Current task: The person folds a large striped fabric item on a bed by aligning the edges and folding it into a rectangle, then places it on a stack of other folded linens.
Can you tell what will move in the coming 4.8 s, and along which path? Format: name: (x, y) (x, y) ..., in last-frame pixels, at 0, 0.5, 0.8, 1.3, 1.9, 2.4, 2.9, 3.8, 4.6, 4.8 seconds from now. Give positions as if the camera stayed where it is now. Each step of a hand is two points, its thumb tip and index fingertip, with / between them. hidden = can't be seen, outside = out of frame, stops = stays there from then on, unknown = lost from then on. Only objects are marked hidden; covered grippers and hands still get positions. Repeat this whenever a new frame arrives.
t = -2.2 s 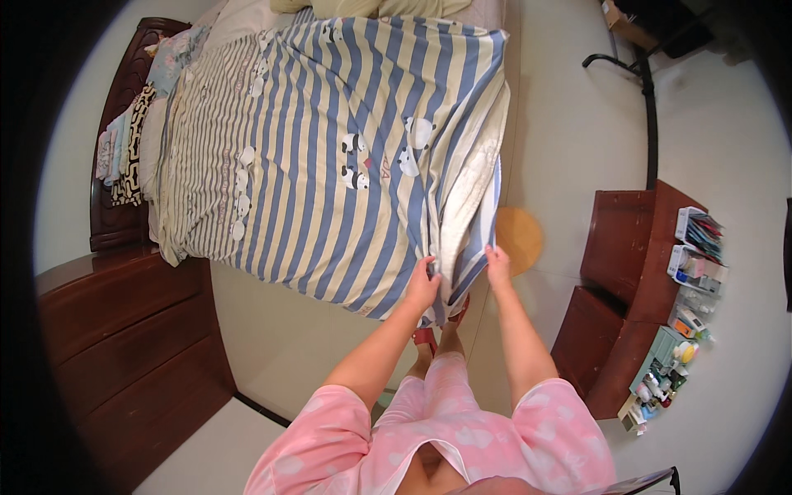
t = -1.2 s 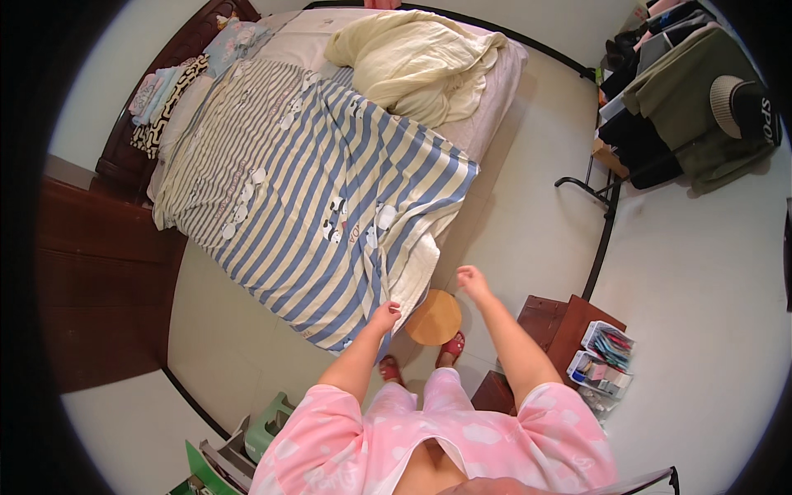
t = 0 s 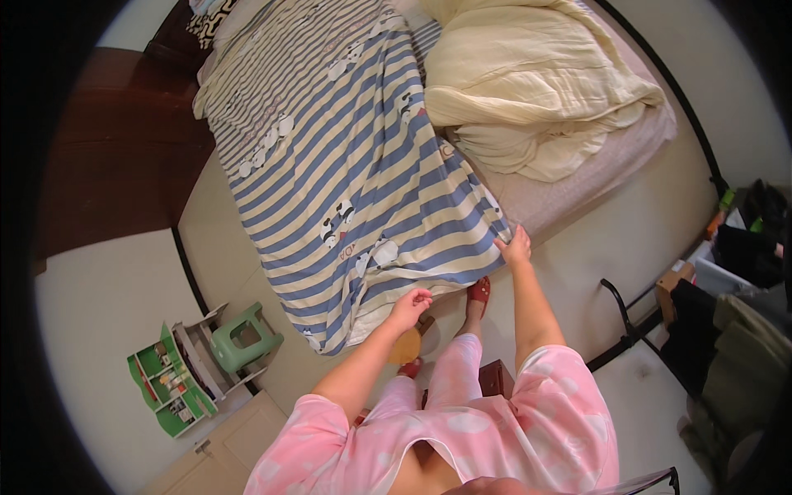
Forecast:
blue and cream striped panda duvet: (346, 155) (325, 155) (308, 166) (294, 192) (317, 178) (315, 172) (318, 171) (336, 168) (339, 165) (346, 163)
left hand: (428, 304)/(430, 296) (429, 303)/(428, 293) (451, 283)/(435, 249) (419, 254)/(400, 227) (378, 304)/(370, 289) (352, 300)/(351, 297) (352, 332)/(355, 331) (367, 318)/(366, 312) (382, 365)/(377, 357) (377, 374)/(370, 365)
right hand: (497, 242)/(519, 224) (484, 257)/(490, 253) (483, 261)/(484, 259) (473, 286)/(472, 276) (486, 265)/(482, 249) (496, 271)/(492, 252) (507, 241)/(507, 230) (543, 269)/(544, 253) (545, 233)/(557, 221) (547, 243)/(551, 223)

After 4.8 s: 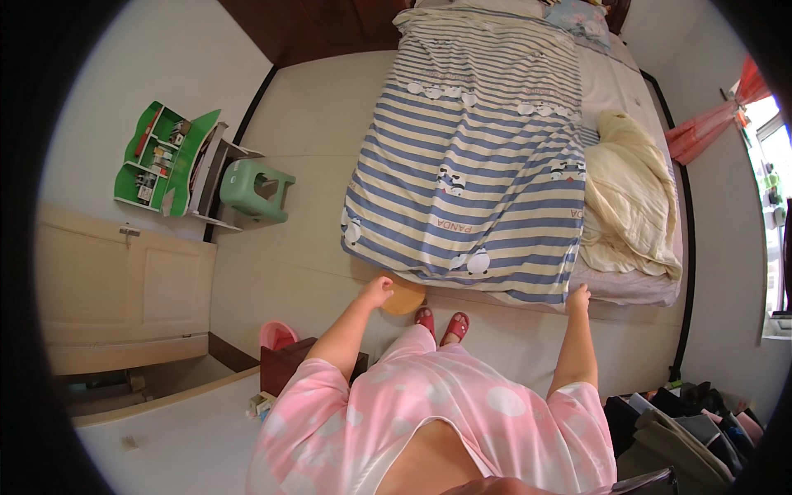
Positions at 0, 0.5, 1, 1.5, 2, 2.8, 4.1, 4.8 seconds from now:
blue and cream striped panda duvet: (480, 155) (473, 145) (473, 145) (473, 145) (473, 145) (453, 179) (432, 129) (419, 120)
left hand: (393, 293)/(391, 283) (363, 268)/(360, 257) (305, 236)/(307, 229) (283, 228)/(285, 221) (314, 217)/(317, 211) (356, 212)/(360, 219) (308, 178)/(315, 181) (283, 169)/(292, 168)
right hand: (573, 294)/(582, 285) (521, 266)/(531, 251) (425, 249)/(431, 239) (377, 223)/(385, 217) (365, 230)/(381, 216) (370, 233)/(388, 212) (316, 179)/(331, 171) (290, 193)/(291, 174)

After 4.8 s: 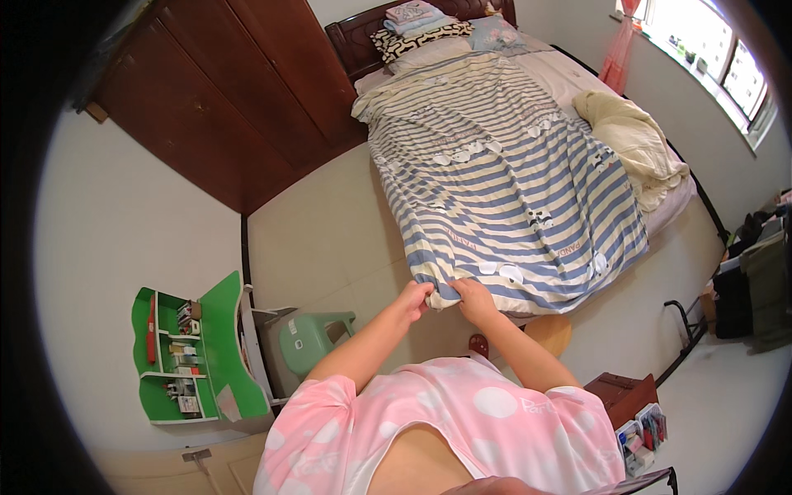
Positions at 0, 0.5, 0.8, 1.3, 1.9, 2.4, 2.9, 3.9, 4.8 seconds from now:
blue and cream striped panda duvet: (495, 179) (506, 181) (503, 180) (474, 186) (463, 187) (465, 179) (474, 162) (506, 161) (520, 169)
left hand: (432, 284)/(438, 280) (428, 272)/(423, 252) (421, 271)/(432, 258) (403, 283)/(414, 280) (427, 305)/(436, 302) (408, 270)/(415, 245) (419, 220)/(432, 216) (451, 173)/(451, 169) (477, 211)/(488, 203)
right hand: (463, 303)/(452, 283) (469, 310)/(466, 293) (471, 311)/(475, 280) (471, 318)/(473, 304) (415, 323)/(428, 309) (461, 302)/(461, 300) (502, 287)/(502, 278) (525, 327)/(523, 328) (528, 267)/(543, 269)

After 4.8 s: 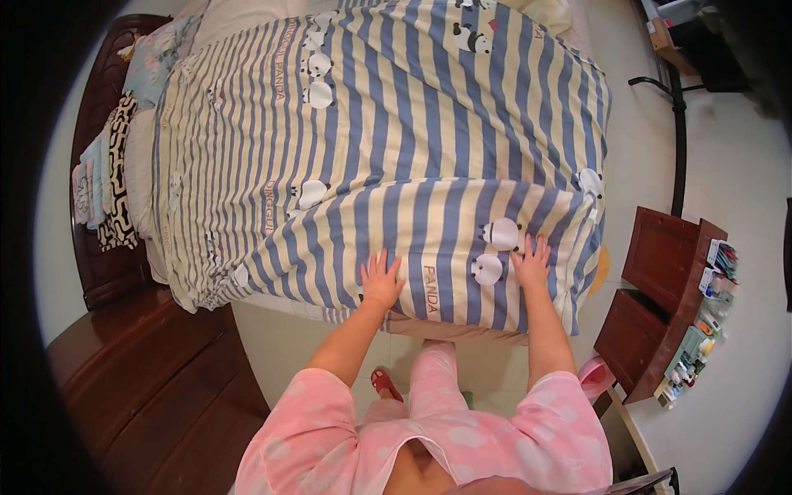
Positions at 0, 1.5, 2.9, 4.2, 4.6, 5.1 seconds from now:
blue and cream striped panda duvet: (371, 167) (230, 221) (176, 199) (241, 155) (216, 166) (399, 121)
left hand: (402, 282)/(398, 256) (233, 350)/(223, 339) (167, 293)/(163, 285) (172, 232)/(177, 248) (157, 234)/(160, 236) (166, 252)/(170, 255)
right hand: (514, 258)/(529, 238) (254, 300)/(243, 285) (221, 261)/(217, 253) (249, 255)/(246, 227) (249, 245)/(245, 234) (243, 282)/(234, 263)

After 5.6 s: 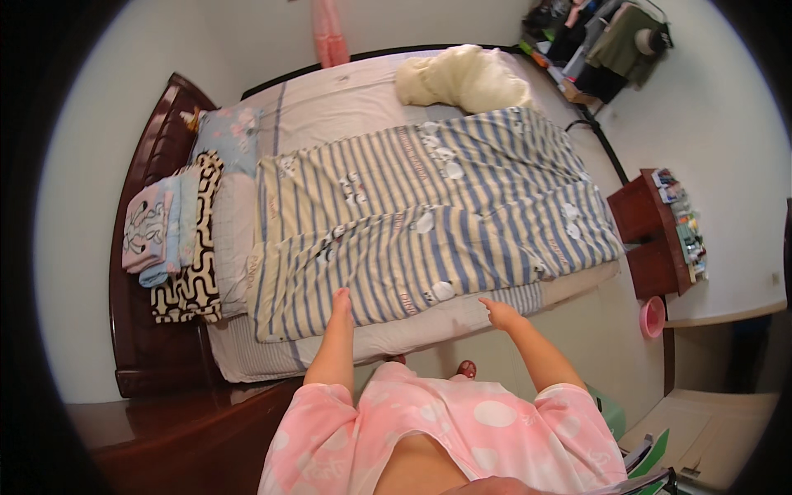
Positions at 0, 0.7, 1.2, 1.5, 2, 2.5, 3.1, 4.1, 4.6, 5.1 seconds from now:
blue and cream striped panda duvet: (427, 217) (427, 217) (440, 218) (441, 219) (434, 228) (433, 231) (437, 229) (425, 237) (423, 250) (443, 248)
left hand: (345, 288)/(343, 287) (447, 254)/(436, 249) (480, 232)/(470, 224) (491, 223)/(481, 214) (498, 219)/(488, 203) (496, 218)/(490, 215) (527, 212)/(517, 196) (505, 221)/(489, 203) (502, 219)/(490, 205) (507, 157)/(508, 152)
right hand: (494, 313)/(479, 299) (578, 303)/(575, 285) (577, 259)/(575, 244) (585, 239)/(584, 226) (571, 209)/(577, 201) (578, 214)/(583, 211) (597, 221)/(600, 210) (512, 129)/(510, 115) (519, 142)/(514, 138) (538, 161)/(534, 157)

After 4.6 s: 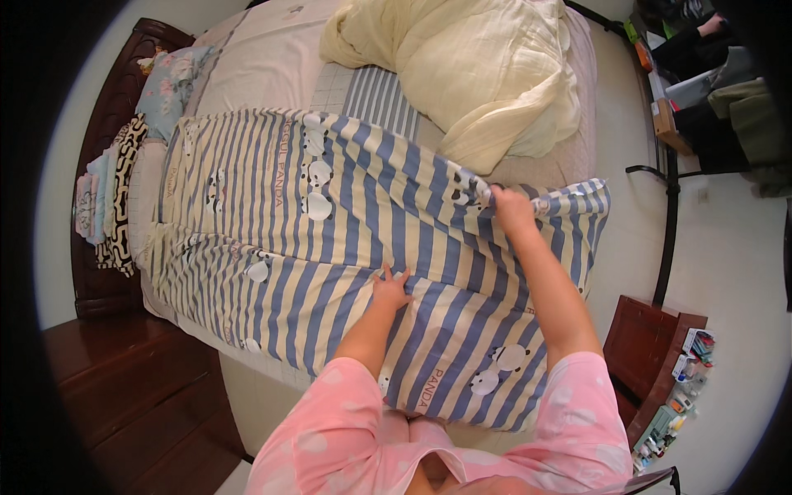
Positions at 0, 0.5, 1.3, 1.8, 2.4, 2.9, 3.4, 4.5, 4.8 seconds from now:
blue and cream striped panda duvet: (353, 254) (373, 282) (375, 331) (367, 360) (334, 230) (334, 230) (334, 230) (334, 230) (319, 250)
left hand: (407, 302)/(407, 270) (420, 243)/(426, 236) (372, 359)/(374, 352) (357, 403)/(362, 396) (340, 418)/(344, 404) (298, 433)/(290, 418) (241, 415)/(229, 401) (191, 358)/(188, 344) (200, 348)/(199, 335)
right hand: (501, 205)/(496, 192) (499, 267)/(493, 259) (567, 369)/(567, 368) (549, 426)/(551, 422) (491, 458)/(494, 447) (433, 454)/(427, 445) (329, 423)/(314, 409) (236, 322)/(234, 303) (249, 284)/(248, 259)

